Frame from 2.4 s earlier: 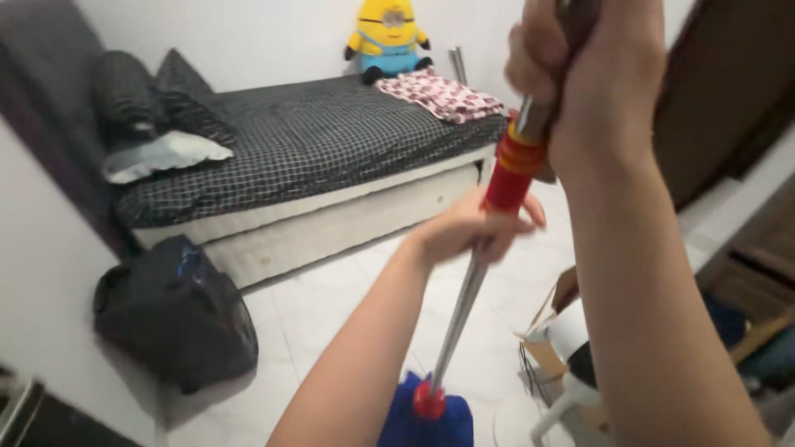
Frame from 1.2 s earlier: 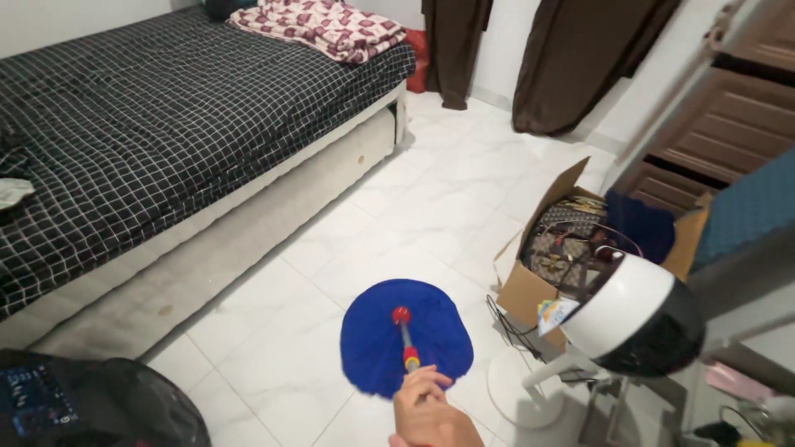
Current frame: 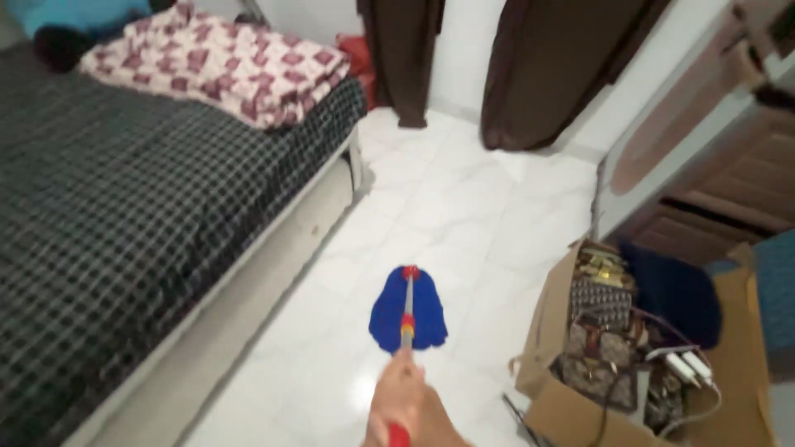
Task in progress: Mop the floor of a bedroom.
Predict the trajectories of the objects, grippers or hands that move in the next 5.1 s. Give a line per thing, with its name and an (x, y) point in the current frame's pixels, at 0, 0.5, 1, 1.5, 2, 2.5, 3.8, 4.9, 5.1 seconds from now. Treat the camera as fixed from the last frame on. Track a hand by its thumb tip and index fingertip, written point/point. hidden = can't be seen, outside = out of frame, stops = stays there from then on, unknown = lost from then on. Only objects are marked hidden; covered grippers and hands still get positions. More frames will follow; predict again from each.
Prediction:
mop with blue head and red grip: (407, 325) (431, 235) (463, 146) (469, 159) (496, 114) (473, 72) (428, 40) (387, 34) (372, 23)
left hand: (410, 415)/(418, 410) (450, 289)/(445, 288) (469, 196)/(471, 193) (497, 184)/(497, 180) (540, 143)/(531, 141) (498, 94)/(491, 96) (433, 80)/(429, 79) (407, 62)/(405, 63) (384, 53)/(384, 50)
right hand: (376, 416)/(391, 418) (433, 285)/(437, 289) (477, 167)/(477, 170) (507, 211)/(504, 216) (562, 126)/(557, 130) (524, 82)/(520, 87) (458, 37)/(463, 39) (419, 34)/(425, 36) (397, 15)/(400, 19)

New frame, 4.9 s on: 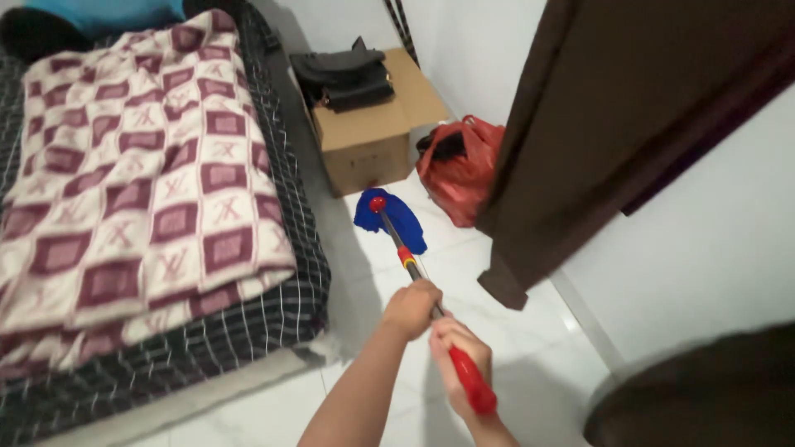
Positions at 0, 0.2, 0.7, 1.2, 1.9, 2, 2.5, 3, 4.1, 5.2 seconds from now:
mop with blue head and red grip: (406, 257) (399, 214) (440, 270) outside (465, 302) (463, 276) (503, 322) outside (517, 314) (510, 283)
left hand: (434, 310)/(432, 307) (417, 255)/(422, 249) (467, 326)/(462, 320) outside (459, 334)/(457, 334) (452, 298)/(454, 307) (496, 389)/(503, 369) outside (518, 353)/(504, 347) (513, 324)/(496, 321)
right hand: (434, 338)/(443, 354) (421, 257)/(421, 268) (478, 361)/(488, 373) outside (489, 404)/(500, 408) (482, 355)/(489, 360) (546, 442)/outside outside (602, 405)/(607, 421) (588, 354)/(597, 389)

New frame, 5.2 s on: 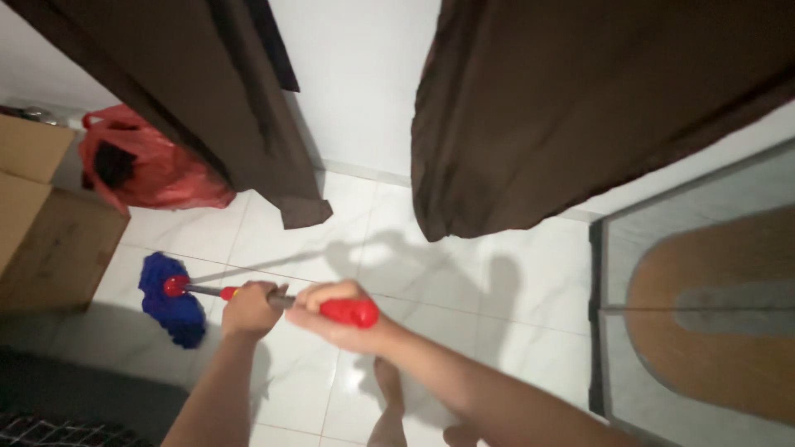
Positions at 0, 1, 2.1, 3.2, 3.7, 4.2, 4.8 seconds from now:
mop with blue head and red grip: (230, 294) (375, 300) (445, 283) (451, 239) (360, 240) (255, 218) (500, 245)
left hand: (291, 288)/(282, 297) (442, 317)/(434, 315) (495, 278)/(499, 281) (507, 256)/(511, 256) (409, 269)/(405, 267) (294, 253)/(281, 246) (550, 251)/(555, 247)
right hand: (297, 314)/(327, 323) (551, 300)/(529, 302) (631, 232)/(654, 271) (650, 222)/(639, 243) (499, 254)/(480, 255) (321, 272)/(329, 269) (707, 243)/(687, 240)

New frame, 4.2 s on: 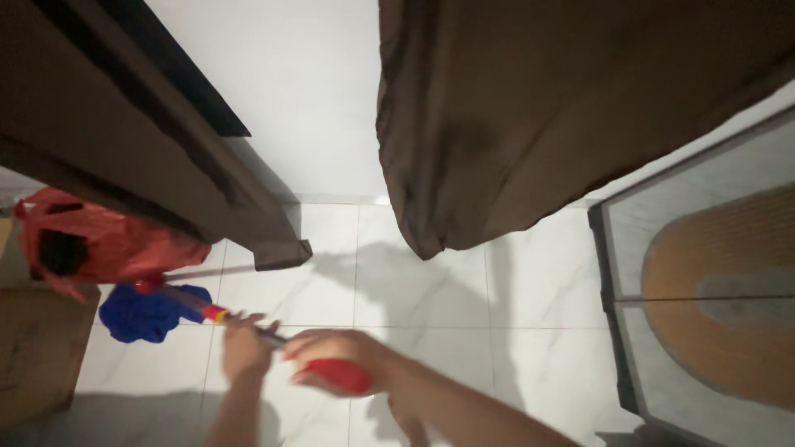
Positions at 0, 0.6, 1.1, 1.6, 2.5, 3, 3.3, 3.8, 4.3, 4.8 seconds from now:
mop with blue head and red grip: (217, 314) (502, 300) (694, 308) (590, 279) outside outside outside outside outside outside
left hand: (276, 326)/(260, 320) (558, 282)/(562, 275) (761, 289)/(759, 282) (582, 247)/(561, 245) outside outside outside outside outside outside
right hand: (297, 388)/(308, 378) (755, 287)/(726, 281) outside (777, 194)/outside outside outside outside outside outside outside

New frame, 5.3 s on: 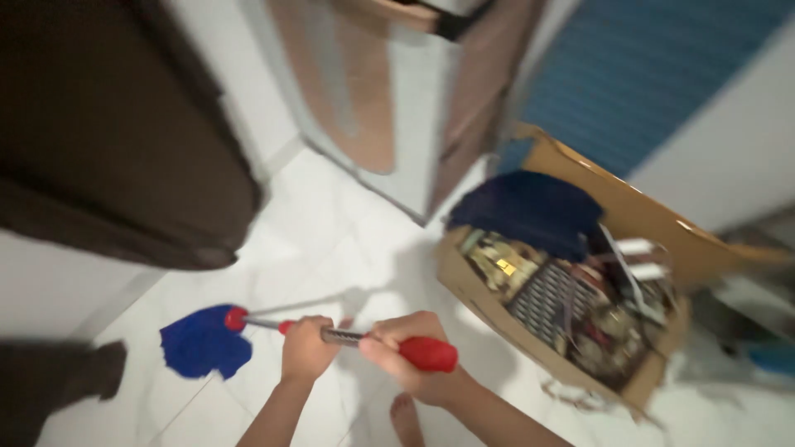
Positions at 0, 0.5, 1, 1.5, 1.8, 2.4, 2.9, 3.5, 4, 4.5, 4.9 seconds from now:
mop with blue head and red grip: (288, 328) outside outside (344, 422) (335, 391) outside outside (318, 303) (498, 446) outside (369, 339)
left hand: (345, 321)/(328, 339) (485, 435)/(474, 434) outside (370, 435)/(365, 428) (350, 380)/(353, 376) outside outside (324, 327)/(319, 306) outside outside (397, 364)/(391, 356)
right hand: (366, 344)/(407, 361) outside outside outside outside outside outside (319, 423)/(337, 433) outside outside (473, 424)/(455, 434)

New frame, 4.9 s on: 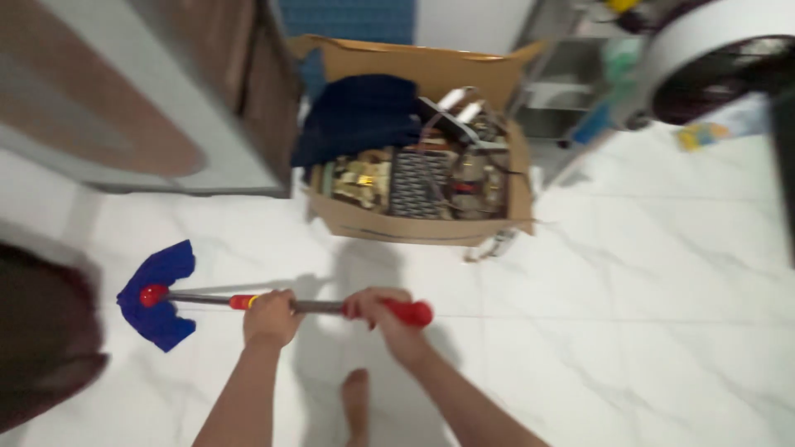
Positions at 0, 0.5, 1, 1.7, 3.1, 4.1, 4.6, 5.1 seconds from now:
mop with blue head and red grip: (244, 302) (196, 308) (474, 348) (496, 376) outside outside outside outside
left hand: (304, 310)/(295, 307) (269, 313)/(254, 309) (519, 333)/(504, 329) (544, 368)/(531, 368) outside outside outside outside
right hand: (365, 298)/(357, 318) (303, 286)/(303, 309) (702, 322)/(680, 334) (753, 384)/(759, 413) outside outside outside unknown

